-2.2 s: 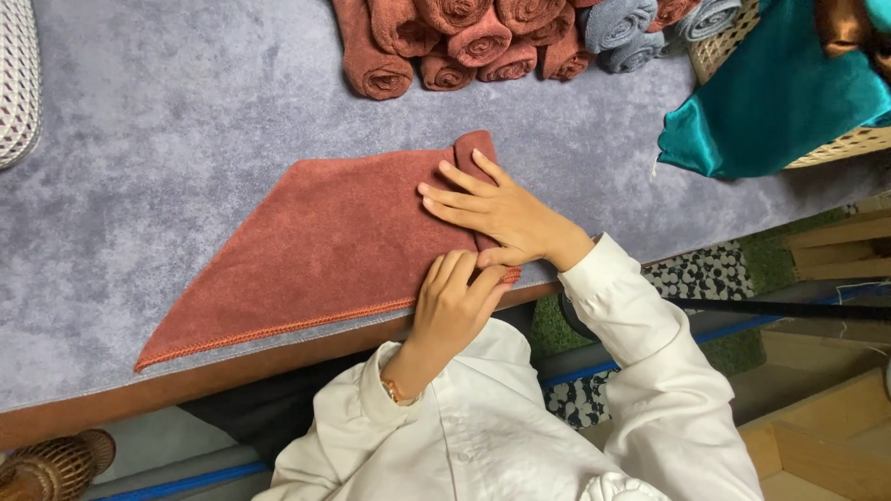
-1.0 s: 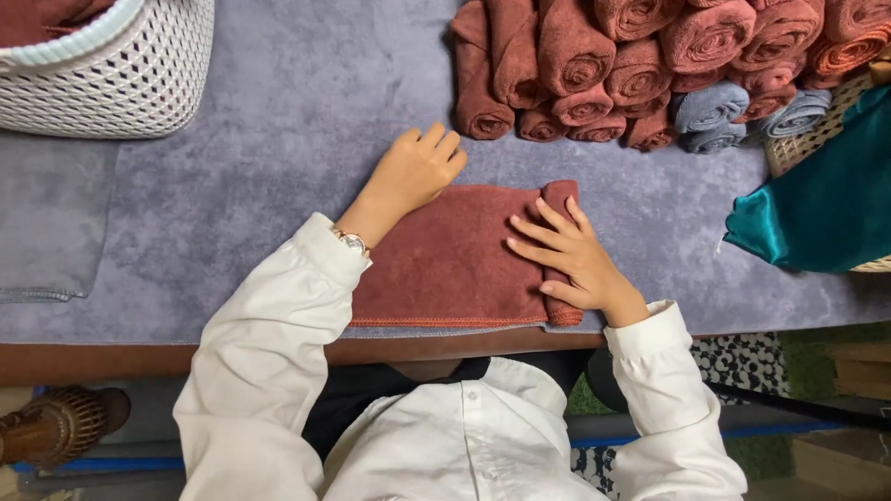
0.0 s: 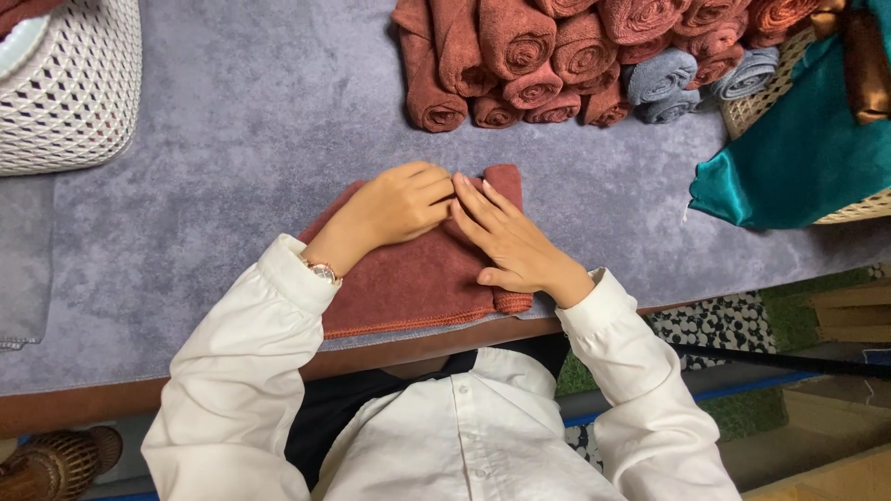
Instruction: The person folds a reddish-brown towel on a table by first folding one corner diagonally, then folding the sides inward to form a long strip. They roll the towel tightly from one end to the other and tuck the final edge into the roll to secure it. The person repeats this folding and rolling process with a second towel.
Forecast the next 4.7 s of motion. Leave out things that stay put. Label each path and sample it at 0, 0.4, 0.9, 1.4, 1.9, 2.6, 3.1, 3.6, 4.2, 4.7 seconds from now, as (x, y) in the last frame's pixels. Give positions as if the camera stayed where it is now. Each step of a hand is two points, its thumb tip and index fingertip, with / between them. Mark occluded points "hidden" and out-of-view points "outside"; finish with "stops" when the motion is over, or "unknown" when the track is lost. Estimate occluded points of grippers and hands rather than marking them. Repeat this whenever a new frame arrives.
reddish-brown towel: (418, 264) (409, 266) (416, 270) (429, 244) (514, 222) (518, 229) stops
left hand: (455, 213)/(448, 206) (482, 262)/(488, 247) (454, 231)/(462, 212) (396, 180)/(397, 177) (498, 154)/(490, 154) (499, 233)/(509, 208) (498, 251)/(517, 220) stops
right hand: (472, 287)/(443, 206) (489, 258)/(488, 180) (485, 248)/(516, 224) (529, 233)/(546, 205) (617, 218)/(637, 191) (598, 220)/(622, 186) (597, 233)/(614, 189) (588, 237)/(610, 229) (583, 251)/(611, 220) (570, 254)/(596, 236)

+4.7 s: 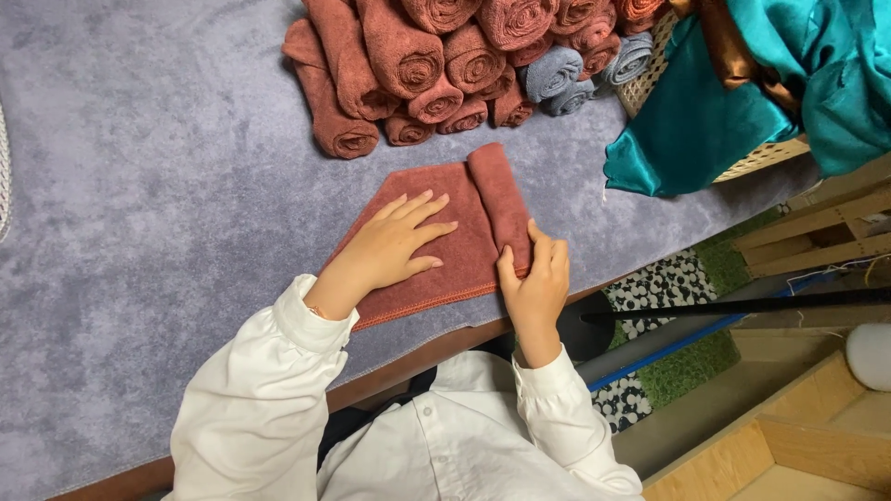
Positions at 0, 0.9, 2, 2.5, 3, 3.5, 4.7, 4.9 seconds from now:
reddish-brown towel: (452, 239) (447, 238) (439, 237) (441, 240) (423, 249) (404, 258) (399, 250) (400, 247)
left hand: (439, 264)/(451, 230) (450, 255)/(470, 208) (446, 233)/(447, 188) (440, 240)/(450, 196) (317, 324)/(289, 320) (289, 349)/(282, 351) (424, 309)/(425, 304) (359, 324)/(339, 308)
right hand: (508, 251)/(527, 230) (499, 273)/(528, 228) (472, 291)/(476, 252) (468, 196)/(446, 180) (446, 208)/(417, 184) (388, 230)/(366, 197) (459, 248)/(441, 254) (467, 259)/(435, 252)

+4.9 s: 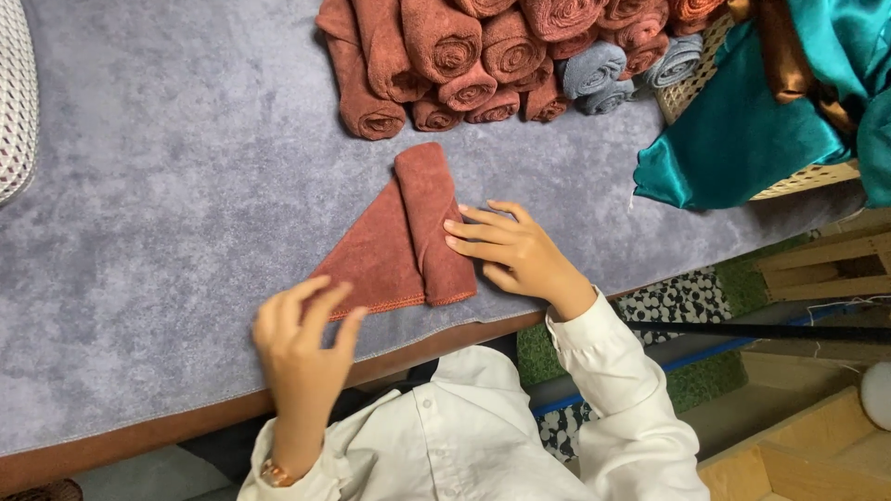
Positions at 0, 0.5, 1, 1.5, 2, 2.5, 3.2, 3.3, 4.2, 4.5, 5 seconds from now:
reddish-brown towel: (415, 237) (398, 244) (376, 232) (366, 232) stops
left hand: (366, 311)/(348, 293) (286, 334)/(279, 346) (358, 315)/(352, 321) (345, 312)/(338, 319) (365, 309)/(352, 318) (376, 309)/(360, 318) (363, 295)/(375, 267) (370, 295)/(380, 275) (371, 300)/(372, 294) (370, 300)/(370, 295) (376, 304)/(371, 301)
right hand: (481, 256)/(450, 246) (463, 266)/(418, 246) (422, 270)/(375, 256) (395, 321)/(387, 292) (394, 308)/(377, 291) (390, 307)/(379, 292) (393, 287)/(394, 287) (390, 286)/(394, 287) (388, 286)/(395, 285) (389, 296)/(400, 291) (387, 310)/(406, 295)

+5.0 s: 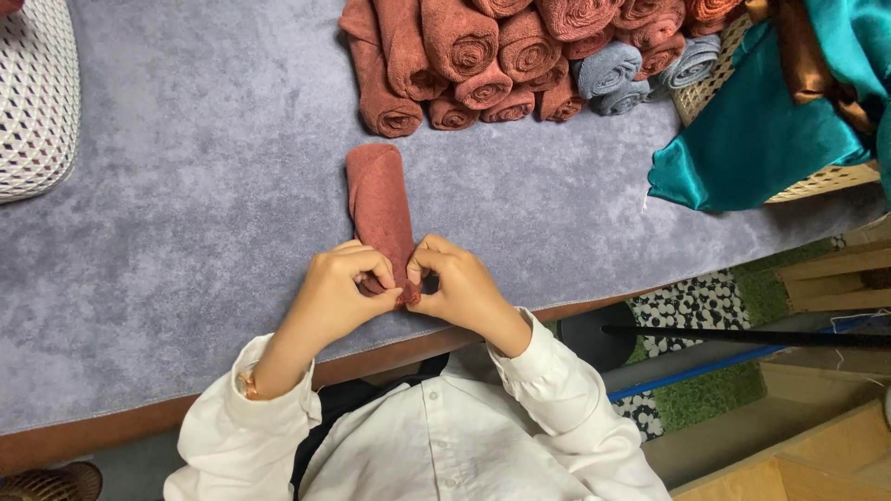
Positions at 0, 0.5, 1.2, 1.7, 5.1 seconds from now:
reddish-brown towel: (380, 223) (382, 224) (351, 229) (385, 310) hidden
left hand: (392, 295)/(387, 292) (390, 277)/(391, 296) (316, 279)/(313, 324) (277, 295)/(297, 300) (52, 328)/(75, 284)
right hand: (403, 301)/(421, 288) (414, 291)/(417, 291) (409, 325)/(402, 296) (454, 361)/(478, 283) (553, 258)/(555, 240)

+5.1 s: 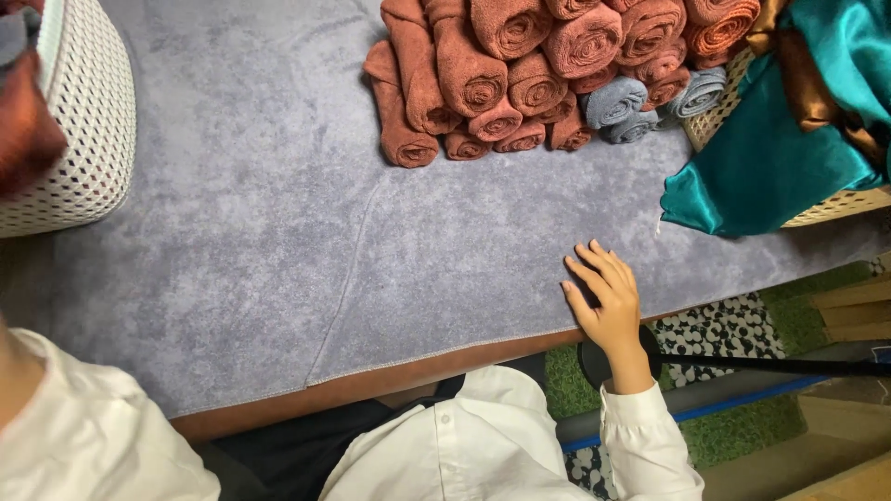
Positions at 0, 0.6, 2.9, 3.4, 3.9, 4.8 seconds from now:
reddish-brown towel: (25, 125) (376, 314) hidden (408, 284) (402, 293) (395, 288)
left hand: (104, 336)/(126, 297) (495, 388)/(496, 374) unknown
right hand: (564, 280)/(565, 262) (568, 363)/(574, 353) unknown

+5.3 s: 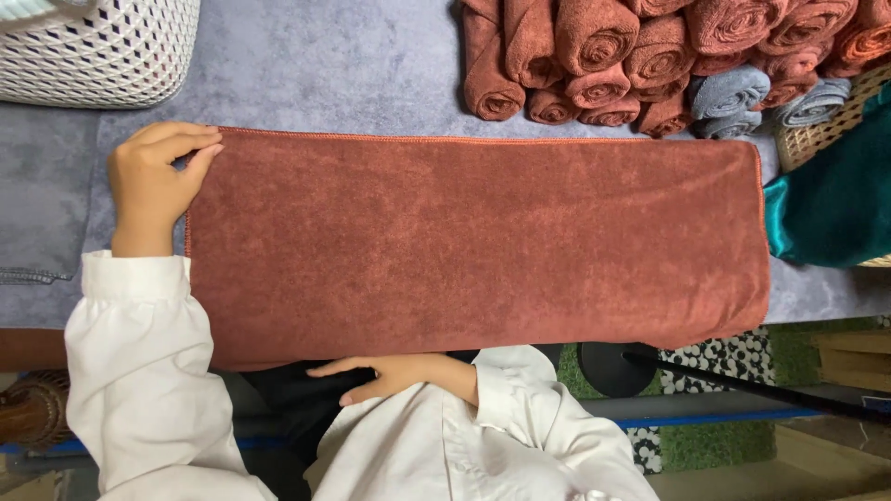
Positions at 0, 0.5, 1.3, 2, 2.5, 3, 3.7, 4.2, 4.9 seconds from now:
reddish-brown towel: (473, 244) (475, 247) (480, 240) (522, 228) (520, 233) (525, 230) (528, 231) (525, 232) (520, 231)
left hand: (217, 139)/(218, 137) (212, 136)/(216, 137) (208, 133)/(213, 134) (191, 132)/(202, 120) (196, 127)/(196, 124) (198, 126)/(197, 94) (214, 114)/(210, 115) (209, 116)/(208, 113) (203, 131)/(198, 125)
right hand: (342, 403)/(312, 379) (330, 446)/(290, 403) (298, 355)/(280, 322) (452, 196)/(471, 156) (448, 197)/(470, 159) (451, 197)/(470, 159) (458, 202)/(479, 163) (484, 363)/(495, 350) (505, 367)/(499, 354)

